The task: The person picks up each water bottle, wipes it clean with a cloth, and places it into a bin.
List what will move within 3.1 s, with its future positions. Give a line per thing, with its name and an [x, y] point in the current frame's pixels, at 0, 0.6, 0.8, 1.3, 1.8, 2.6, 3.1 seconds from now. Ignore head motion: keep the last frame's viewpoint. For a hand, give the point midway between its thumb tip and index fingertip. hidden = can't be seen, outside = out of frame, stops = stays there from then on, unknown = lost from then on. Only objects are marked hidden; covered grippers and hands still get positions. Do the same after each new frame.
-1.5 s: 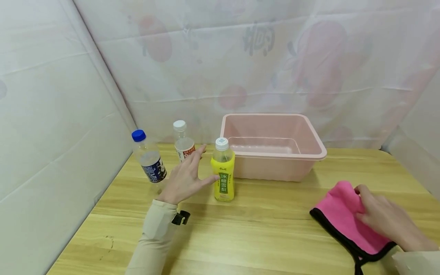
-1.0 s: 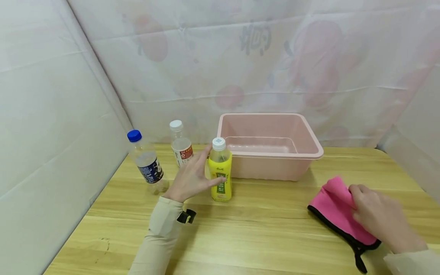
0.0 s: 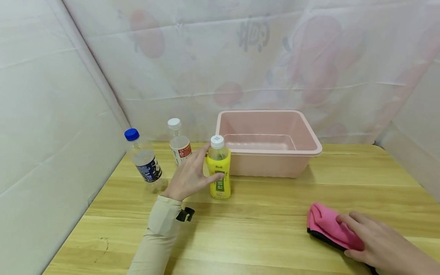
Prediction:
pink cloth with black trim: [333, 228] [334, 232] [333, 232] [329, 226] [319, 195] [284, 166] hidden
right hand: [347, 239] [348, 245] [349, 242] [340, 236] [330, 204] [299, 173] unknown

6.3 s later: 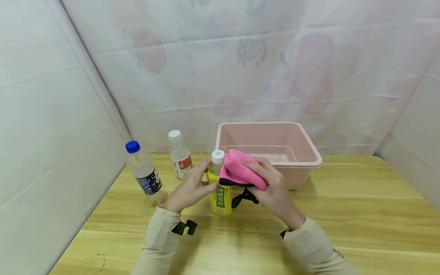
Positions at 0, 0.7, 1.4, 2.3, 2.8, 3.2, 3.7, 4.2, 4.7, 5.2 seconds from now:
pink cloth with black trim: [241, 170] [241, 179] [240, 206] [241, 167] [242, 170] [244, 177] [241, 209] [241, 188] [247, 171] [244, 172]
right hand: [252, 174] [251, 187] [256, 207] [251, 173] [252, 177] [255, 186] [260, 213] [251, 187] [257, 174] [256, 178]

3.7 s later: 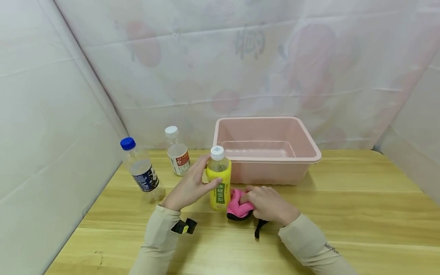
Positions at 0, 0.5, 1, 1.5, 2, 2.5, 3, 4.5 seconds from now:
pink cloth with black trim: [239, 205] [239, 184] [245, 168] [242, 169] [240, 191] [241, 205] [241, 183] [240, 195]
right hand: [258, 209] [249, 183] [255, 170] [255, 175] [256, 198] [258, 205] [250, 180] [255, 202]

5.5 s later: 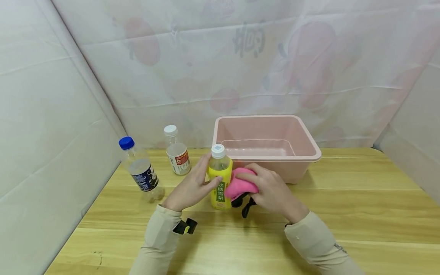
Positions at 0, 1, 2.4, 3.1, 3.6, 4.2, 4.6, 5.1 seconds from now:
pink cloth with black trim: [241, 185] [245, 166] [243, 169] [246, 172] [244, 199] [244, 189] [246, 173] [246, 171]
right hand: [251, 182] [258, 168] [252, 174] [258, 177] [258, 200] [256, 188] [261, 172] [260, 173]

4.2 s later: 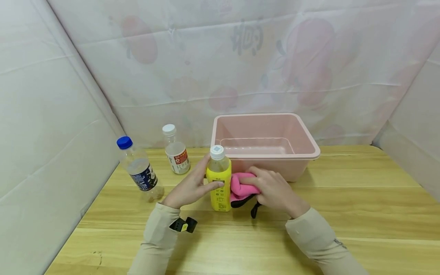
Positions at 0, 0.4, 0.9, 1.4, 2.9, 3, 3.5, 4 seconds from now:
pink cloth with black trim: [243, 188] [245, 172] [245, 170] [243, 185] [245, 172] [245, 172] [245, 174] [243, 200]
right hand: [255, 187] [259, 171] [259, 172] [257, 184] [258, 172] [258, 172] [258, 175] [256, 197]

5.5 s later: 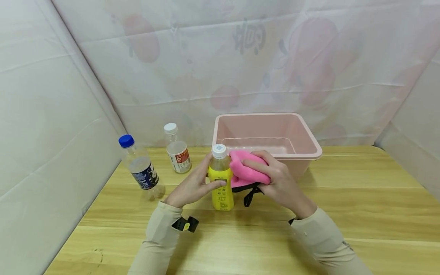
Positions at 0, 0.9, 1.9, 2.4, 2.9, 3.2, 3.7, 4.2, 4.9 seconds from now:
pink cloth with black trim: [247, 170] [243, 202] [247, 179] [248, 174] [245, 187] [243, 203] [243, 203] [246, 186] [247, 174]
right hand: [261, 172] [256, 198] [257, 178] [260, 174] [255, 186] [257, 200] [257, 200] [255, 183] [260, 175]

